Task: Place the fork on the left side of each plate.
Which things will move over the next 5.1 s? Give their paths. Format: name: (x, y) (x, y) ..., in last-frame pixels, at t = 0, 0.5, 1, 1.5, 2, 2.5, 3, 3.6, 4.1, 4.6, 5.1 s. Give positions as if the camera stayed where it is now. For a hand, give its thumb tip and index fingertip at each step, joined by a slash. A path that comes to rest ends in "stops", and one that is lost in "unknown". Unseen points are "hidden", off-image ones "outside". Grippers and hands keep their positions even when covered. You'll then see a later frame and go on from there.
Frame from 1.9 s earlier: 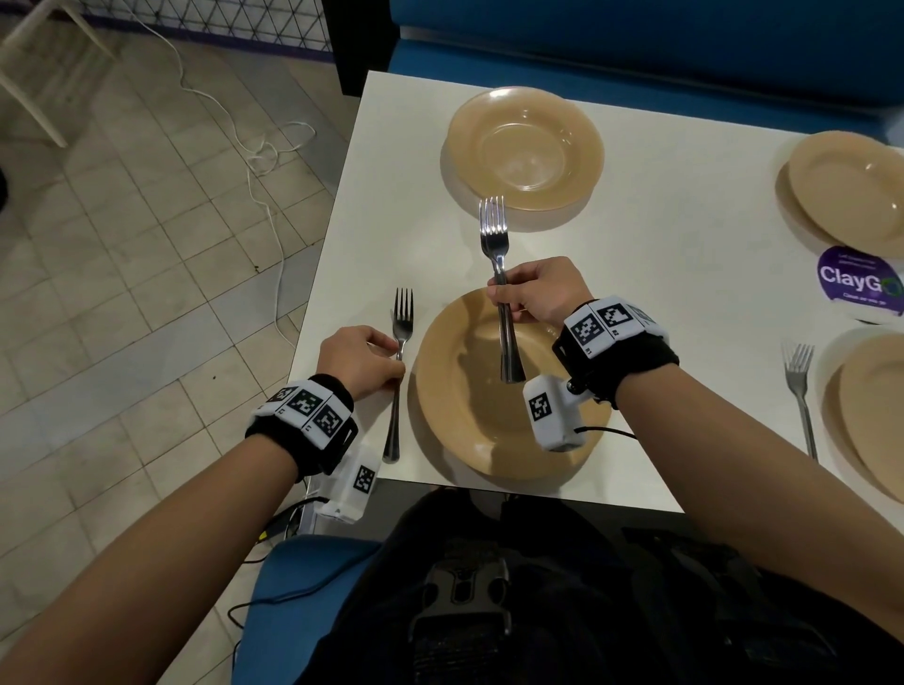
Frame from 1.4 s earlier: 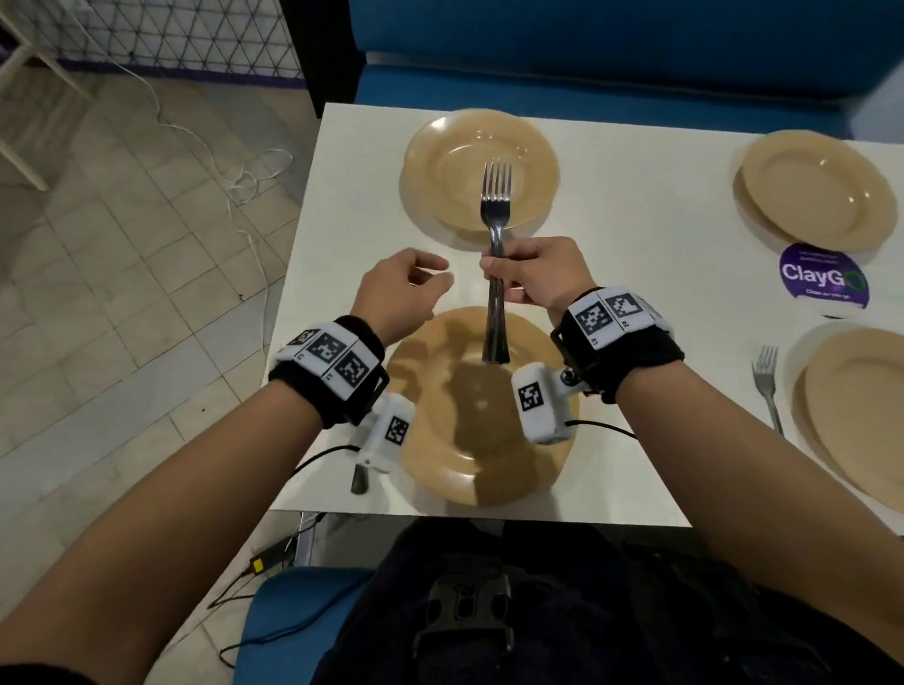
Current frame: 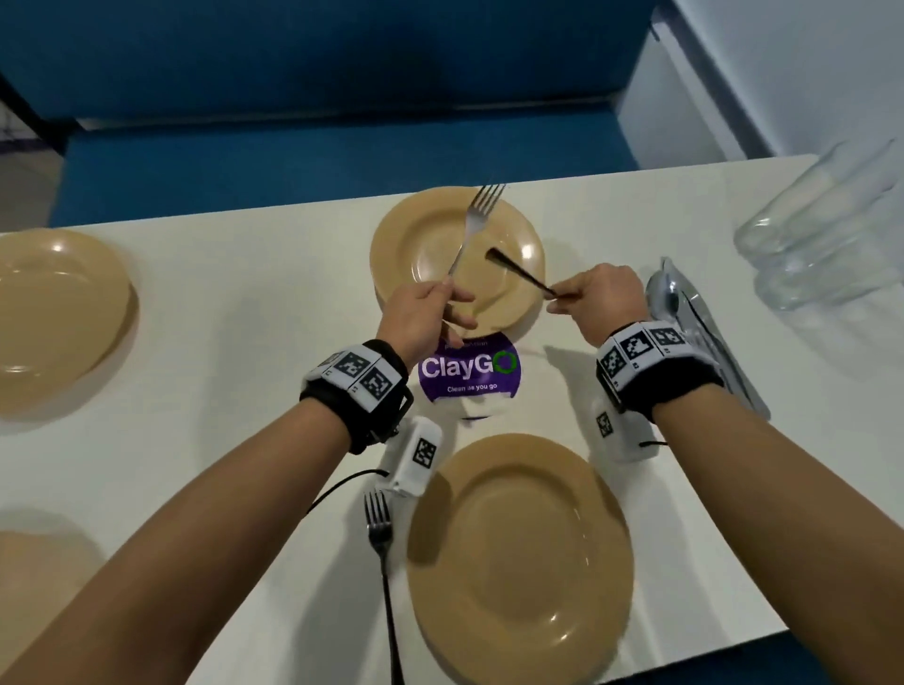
silver fork: (547, 291) (560, 256) (554, 253) (548, 248) (548, 250) (550, 254) (551, 251) (538, 241) stops
silver fork: (456, 263) (502, 223) (504, 214) (489, 215) (494, 215) (491, 217) (490, 217) (490, 220) (322, 290) (116, 305) (116, 310)
left hand: (445, 276)/(470, 297) (484, 249)/(504, 258) (488, 236)/(501, 238) (472, 237)/(486, 238) (476, 238)/(490, 238) (473, 237)/(487, 236) (471, 241)/(486, 239) (470, 241)/(482, 243) (341, 280)/(321, 289) (139, 264)/(122, 237) (155, 295)/(164, 308)
right hand: (549, 302)/(547, 289) (552, 267)/(560, 244) (561, 268)/(552, 255) (559, 257)/(550, 246) (559, 262)/(552, 247) (565, 248)/(562, 238) (556, 254)/(554, 242) (550, 228)/(552, 215) (351, 287)/(344, 284) (171, 305)/(175, 301) (179, 312)/(180, 308)

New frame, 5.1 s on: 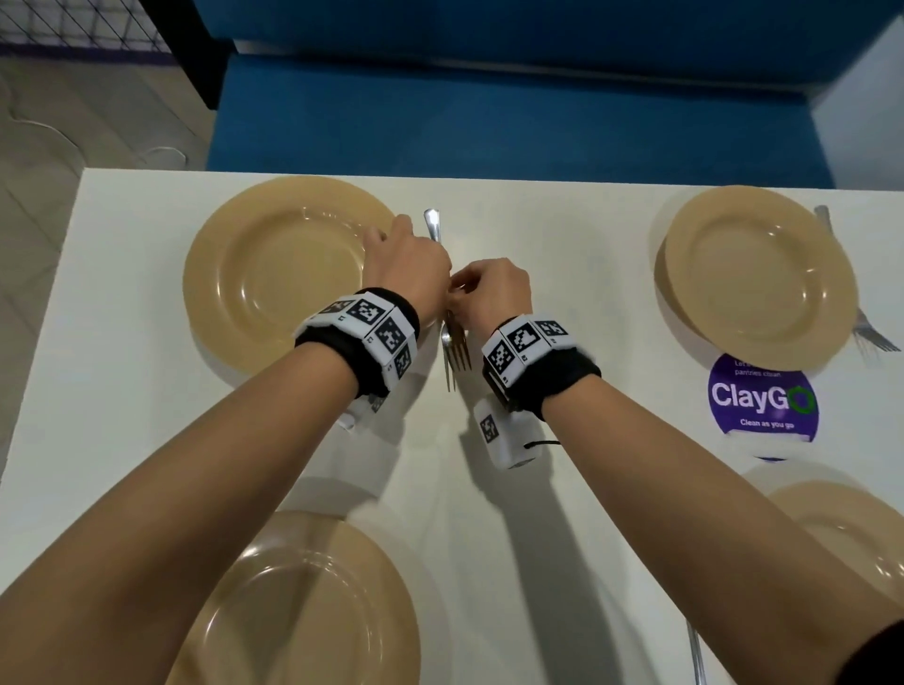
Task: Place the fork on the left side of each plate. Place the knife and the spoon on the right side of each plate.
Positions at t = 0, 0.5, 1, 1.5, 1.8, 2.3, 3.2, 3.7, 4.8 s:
silver fork: (448, 292) (436, 276) (431, 273) stops
left hand: (435, 270)/(433, 284) (420, 257)/(427, 262) (401, 285)/(390, 274) (400, 304)/(380, 290) (396, 302)/(383, 282) (397, 302)/(383, 286) (763, 328)/(749, 258) outside outside
right hand: (454, 293)/(449, 287) (443, 273)/(434, 264) (428, 282)/(431, 265) (427, 280)/(429, 255) (426, 278)/(430, 256) (424, 278)/(425, 256) (816, 277)/(820, 264) outside outside

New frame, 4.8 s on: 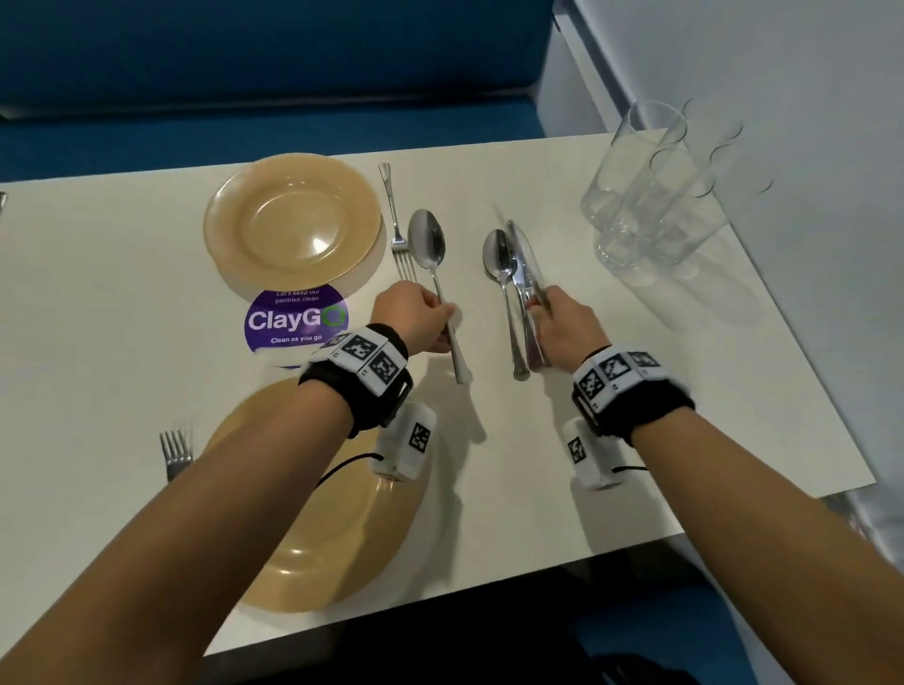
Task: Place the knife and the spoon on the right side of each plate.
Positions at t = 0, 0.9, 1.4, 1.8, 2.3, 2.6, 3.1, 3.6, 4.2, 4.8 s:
silver spoon: (439, 294) (442, 400) (491, 432) (480, 443) (459, 448) (459, 449) (457, 454) (455, 457) (458, 459) (459, 470)
silver table knife: (540, 294) (442, 442) (438, 430) (455, 428) (439, 452) (437, 453) (436, 458) (433, 460) (433, 460) (439, 473)
left hand: (448, 303)/(446, 319) (454, 410)/(448, 427) (479, 445)/(458, 437) (469, 465)/(448, 438) (450, 483)/(444, 475) (445, 472)/(442, 472) (442, 485)/(442, 483) (443, 479)/(439, 481) (441, 474)/(437, 475) (518, 325)/(500, 304)
right hand: (536, 304)/(532, 310) (443, 383)/(447, 413) (477, 426)/(483, 434) (474, 441)/(478, 429) (454, 446)/(458, 433) (454, 451)/(457, 437) (448, 456)/(454, 441) (452, 459)/(454, 444) (455, 456)/(459, 442) (553, 316)/(554, 307)

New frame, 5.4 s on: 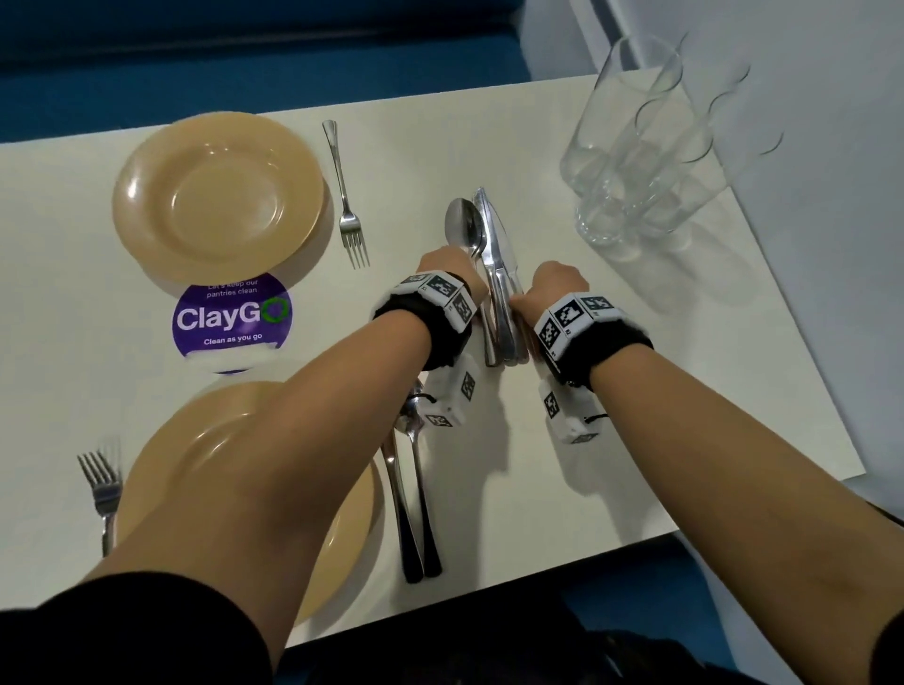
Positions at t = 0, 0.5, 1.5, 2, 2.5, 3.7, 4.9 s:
silver spoon: (476, 278) (471, 274) (45, 322) outside outside outside outside
silver table knife: (520, 294) (524, 292) (137, 273) outside outside outside outside
left hand: (474, 277)/(468, 285) (480, 284)/(467, 304) (50, 332)/(48, 346) outside outside outside outside
right hand: (518, 299)/(539, 304) (514, 302)/(538, 308) (131, 293)/(129, 325) outside outside outside outside

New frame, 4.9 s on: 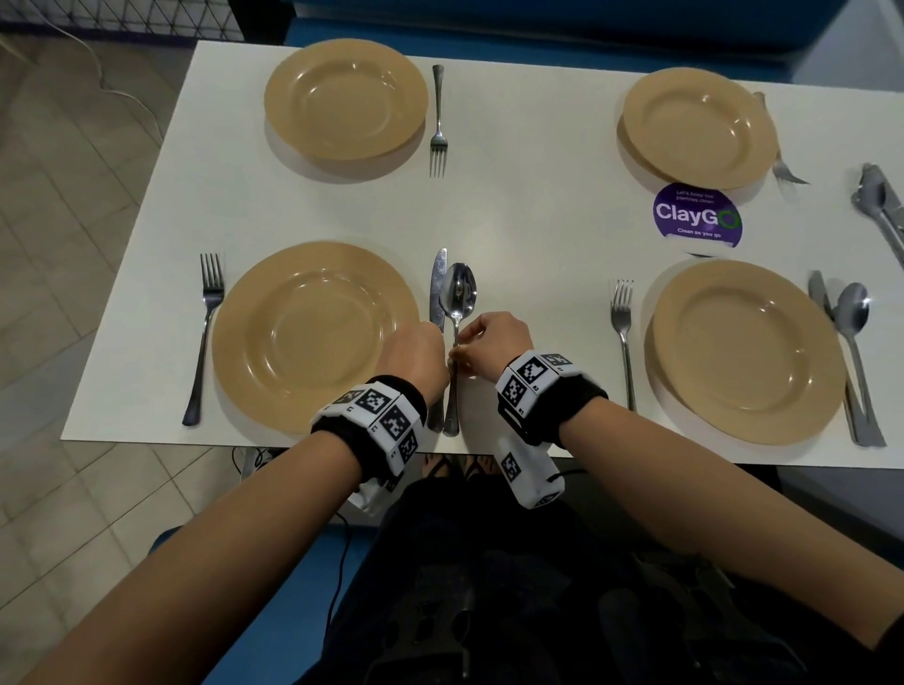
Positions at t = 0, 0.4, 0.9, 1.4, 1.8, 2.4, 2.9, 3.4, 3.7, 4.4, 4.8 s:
silver spoon: (887, 230) (887, 230) (887, 230) (887, 230) (887, 230) (887, 230) (886, 235) (901, 219) (885, 171) (559, 126) (505, 116)
silver table knife: outside outside outside outside outside outside outside outside outside (614, 151) (573, 126)
left hand: (441, 358)/(434, 353) (440, 354)/(436, 353) (436, 357)/(436, 359) (439, 363)/(437, 365) (479, 308)/(474, 281) (877, 219)/(848, 211) (898, 215)/(877, 217) (901, 212)/outside (889, 165)/(884, 184) (559, 116)/(557, 134) (504, 107)/(511, 119)
right hand: (456, 353)/(458, 350) (454, 352)/(457, 348) (453, 354)/(456, 344) (452, 354)/(458, 346) (487, 300)/(495, 290) outside outside outside outside (601, 148)/(591, 151) (569, 120)/(565, 129)

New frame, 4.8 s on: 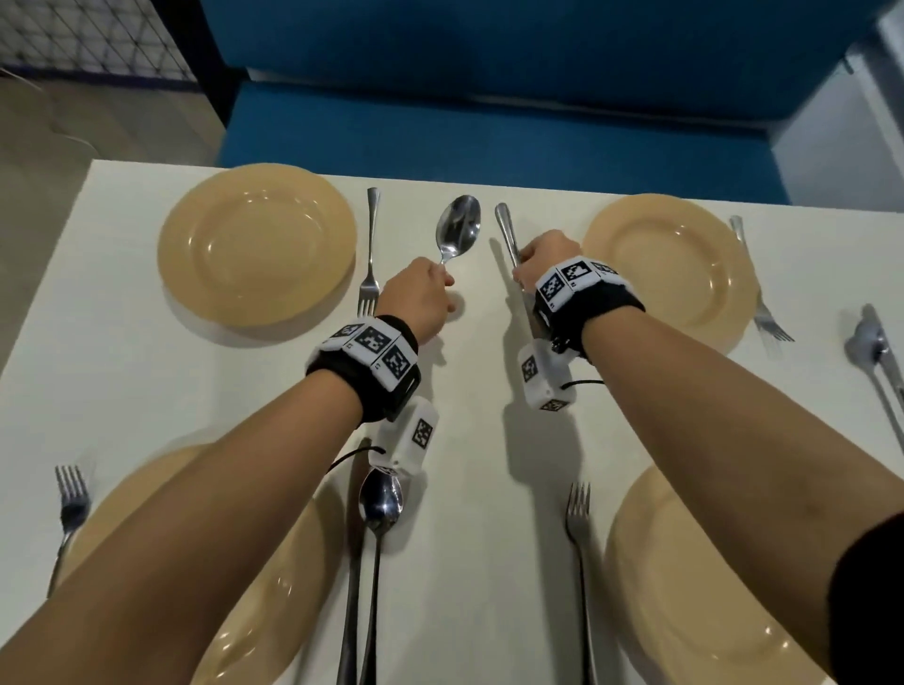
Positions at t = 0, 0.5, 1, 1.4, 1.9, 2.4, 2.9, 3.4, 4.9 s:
silver spoon: (439, 275) (462, 274) (502, 231) (485, 266) (513, 280) (527, 263) (530, 263) (534, 264) (589, 278)
silver table knife: (521, 280) (529, 292) (537, 304) (530, 293) (538, 282) (545, 269) (548, 269) (550, 271) (601, 288)
left hand: (436, 272)/(448, 277) (457, 272)/(462, 282) (480, 197)/(454, 181) (488, 237)/(489, 251) (523, 265)/(511, 265) (533, 257)/(525, 239) (527, 255)/(527, 236) (532, 260)/(531, 240) (870, 366)/(846, 347)
right hand: (518, 269)/(516, 274) (502, 263)/(500, 240) (514, 239)/(507, 235) (516, 267)/(516, 264) (537, 269)/(533, 262) (550, 249)/(542, 248) (555, 252)/(545, 253) (558, 254)/(547, 254) (899, 392)/outside

